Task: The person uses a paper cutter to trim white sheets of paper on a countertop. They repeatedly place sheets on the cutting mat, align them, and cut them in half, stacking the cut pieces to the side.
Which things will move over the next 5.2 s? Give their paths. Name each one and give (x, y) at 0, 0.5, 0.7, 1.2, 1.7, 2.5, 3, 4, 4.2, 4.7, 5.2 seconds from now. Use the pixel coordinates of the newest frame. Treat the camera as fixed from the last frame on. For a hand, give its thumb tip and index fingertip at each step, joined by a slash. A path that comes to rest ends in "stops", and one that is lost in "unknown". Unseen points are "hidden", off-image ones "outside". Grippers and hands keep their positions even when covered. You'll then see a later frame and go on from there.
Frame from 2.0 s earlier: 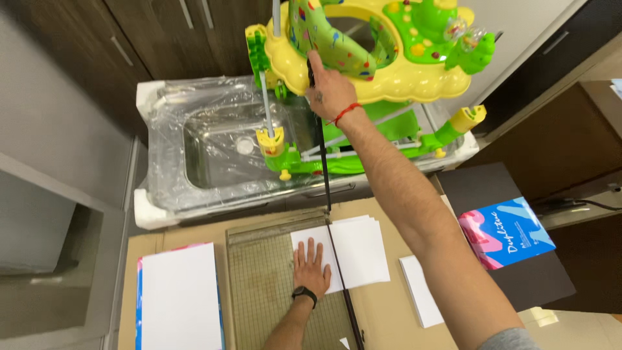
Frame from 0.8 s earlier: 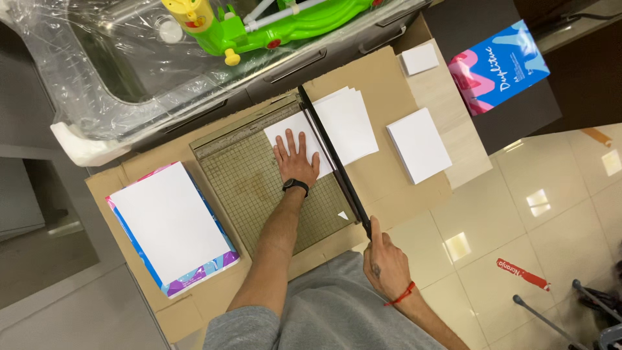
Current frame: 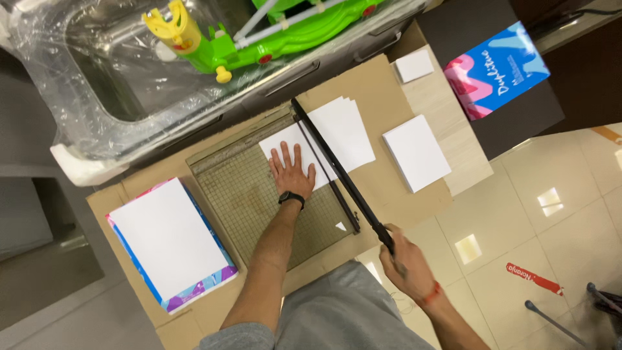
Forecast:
black paper cutter blade arm: (344, 178) (296, 48) (267, 5) (266, 57) stops
white paper sheets: (294, 158) (291, 159) (290, 156) (289, 160) (304, 162) (325, 148) stops
left hand: (313, 164)/(297, 143) (311, 157)/(293, 135) (310, 156)/(292, 135) (309, 161)/(293, 141) (316, 161)/(303, 144) (313, 229)/(310, 219) (280, 255)/(282, 247) (231, 312)/(232, 304) (231, 311)/(232, 303) (235, 307)/(235, 299) (237, 306)/(238, 298)
right hand: (382, 246)/(383, 235) outside outside (263, 16)/outside (331, 174)/(332, 175) (360, 177)/(360, 170) (296, 246)/(302, 248) (213, 267)/(192, 257) (211, 266)/(191, 257) (200, 266)/(178, 259) (202, 272)/(177, 259)

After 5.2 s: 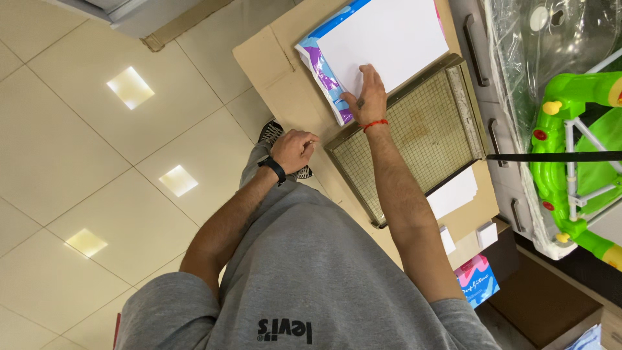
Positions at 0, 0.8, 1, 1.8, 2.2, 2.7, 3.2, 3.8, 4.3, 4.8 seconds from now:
white paper sheets: (383, 47) (385, 44) (385, 44) (396, 36) (435, 129) (419, 173) (412, 157) (399, 172) (431, 189) (435, 192)
left hand: (313, 142)/(318, 140) (313, 143)/(317, 139) (312, 142)/(318, 139) (313, 139)/(321, 136) (348, 103)/(348, 62) (395, 136)/(398, 131) (386, 123)/(388, 120) (380, 144)/(378, 132) (418, 158)/(430, 142) (424, 162)/(433, 147)
right hand: (342, 94)/(361, 65) (341, 91)/(360, 63) (339, 92)/(359, 64) (367, 81)/(367, 73) (442, 159)/(443, 159) (425, 202)/(428, 203) (413, 194)/(413, 195) (394, 214)/(392, 213) (415, 219)/(416, 222) (406, 208)/(403, 209)

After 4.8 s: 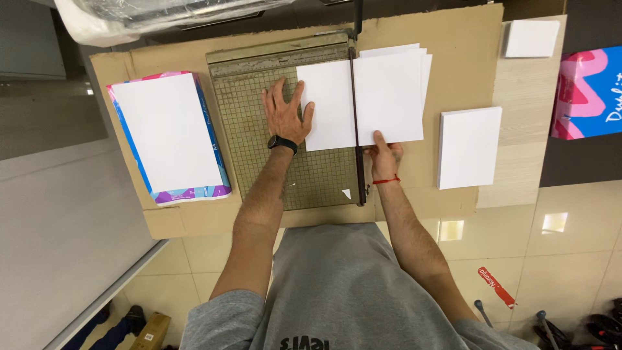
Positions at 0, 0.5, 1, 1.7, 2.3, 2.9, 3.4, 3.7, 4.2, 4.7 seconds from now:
black paper cutter blade arm: (358, 14) (358, 14) (358, 14) (358, 14) (358, 14) (358, 14) outside (321, 59) (352, 134) (355, 125)
white paper sheets: (360, 101) (360, 99) (360, 100) (358, 98) (353, 96) (345, 94) (341, 89) (337, 94) (321, 89) (318, 91)
left hand: (312, 101)/(302, 81) (312, 100)/(302, 80) (312, 100)/(301, 80) (311, 99)/(300, 79) (315, 101)/(315, 83) (332, 103)/(323, 73) (335, 98)/(329, 66) (335, 104)/(334, 77) (345, 109)/(341, 78) (342, 116)/(339, 84)
right hand: (376, 132)/(379, 134) (371, 131)/(374, 135) (371, 131)/(374, 134) (370, 129)/(372, 134) (368, 132)/(368, 139) outside outside (326, 65)/(362, 66) (356, 233)/(368, 211) (353, 208)/(360, 214)

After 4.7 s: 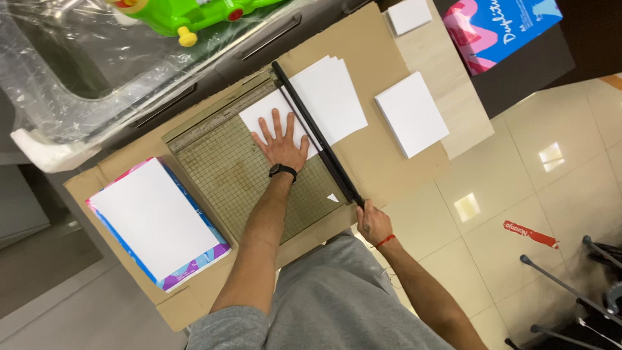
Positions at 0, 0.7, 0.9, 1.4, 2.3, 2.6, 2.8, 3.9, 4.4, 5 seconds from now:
black paper cutter blade arm: (322, 141) (309, 95) (263, 23) outside (260, 45) stops
loose pile of white half sheets: (331, 99) (331, 99) (331, 99) (331, 99) (331, 99) (321, 99) (325, 101) (395, 195) (400, 209) (248, 193)
white paper sheets: (277, 126) (270, 124) (274, 127) (278, 131) (302, 126) (314, 107) hidden hidden hidden hidden
left hand: (306, 137)/(292, 114) (302, 136)/(288, 111) (301, 133)/(286, 105) (303, 134)/(280, 109) (326, 128)/(300, 105) (317, 118)/(294, 90) (313, 105)/(298, 71) (370, 190)/(359, 168) (363, 207)/(358, 193) (234, 196)/(225, 191)
right hand: (355, 210)/(364, 214) (330, 119)/(338, 101) outside outside (328, 136)/(331, 135) (343, 111)/(347, 111) (350, 119)/(357, 117) (388, 205)/(387, 202) (408, 212)/(413, 208) (274, 179)/(268, 168)

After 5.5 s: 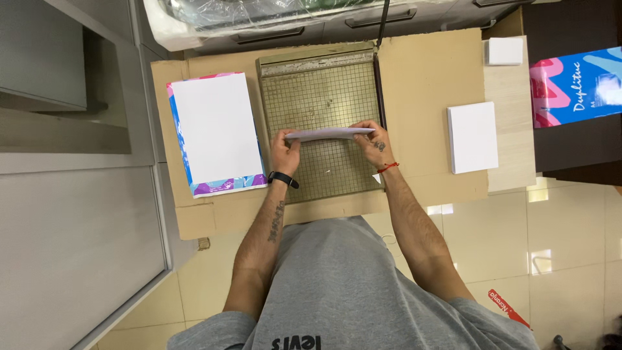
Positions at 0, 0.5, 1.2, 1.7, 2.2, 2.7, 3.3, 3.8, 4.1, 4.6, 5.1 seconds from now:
loose pile of white half sheets: (328, 133) (330, 132) (326, 130) (327, 133) (318, 131) (405, 144) (467, 147) (470, 140) (459, 125) stops
left hand: (294, 138)/(296, 135) (308, 137)/(298, 130) (301, 135)/(298, 128) (303, 143)/(303, 134) (305, 140)/(303, 137) (372, 135)/(368, 126) (444, 124)/(452, 115) (445, 137)/(447, 123) (401, 190)/(404, 184) (288, 198)/(287, 192) (248, 209)/(248, 204)
right hand: (351, 136)/(352, 127) (351, 135)/(354, 126) (349, 132)/(352, 123) (351, 137)/(349, 130) (345, 136)/(343, 130) (411, 171)/(413, 166) (465, 171)/(460, 174) (445, 187)/(446, 200) (422, 168)/(427, 184) (267, 174)/(265, 173) (245, 172)/(231, 153)

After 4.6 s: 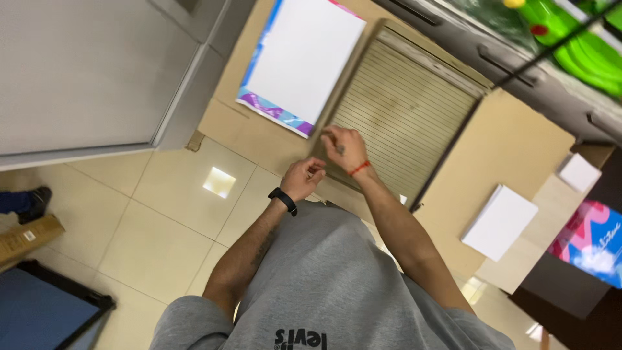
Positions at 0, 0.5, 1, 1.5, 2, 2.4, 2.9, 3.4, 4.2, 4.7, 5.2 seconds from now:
left hand: (323, 170)/(325, 164) (280, 154)/(283, 149) (280, 152)/(281, 147) (283, 153)/(283, 150) (280, 153)/(281, 149) (279, 131)/(282, 126) (287, 104)/(288, 113) (289, 103)/(286, 111) (290, 107)/(286, 114) (285, 104)/(287, 109) (269, 100)/(257, 98)
right hand: (323, 137)/(322, 135) (298, 119)/(299, 93) (297, 116)/(297, 88) (291, 105)/(293, 81) (285, 115)/(292, 84) (281, 113)/(293, 84) (285, 113)/(297, 83) (289, 112)/(299, 82) (300, 102)/(295, 79) (298, 96)/(301, 82) (297, 96)/(302, 83)

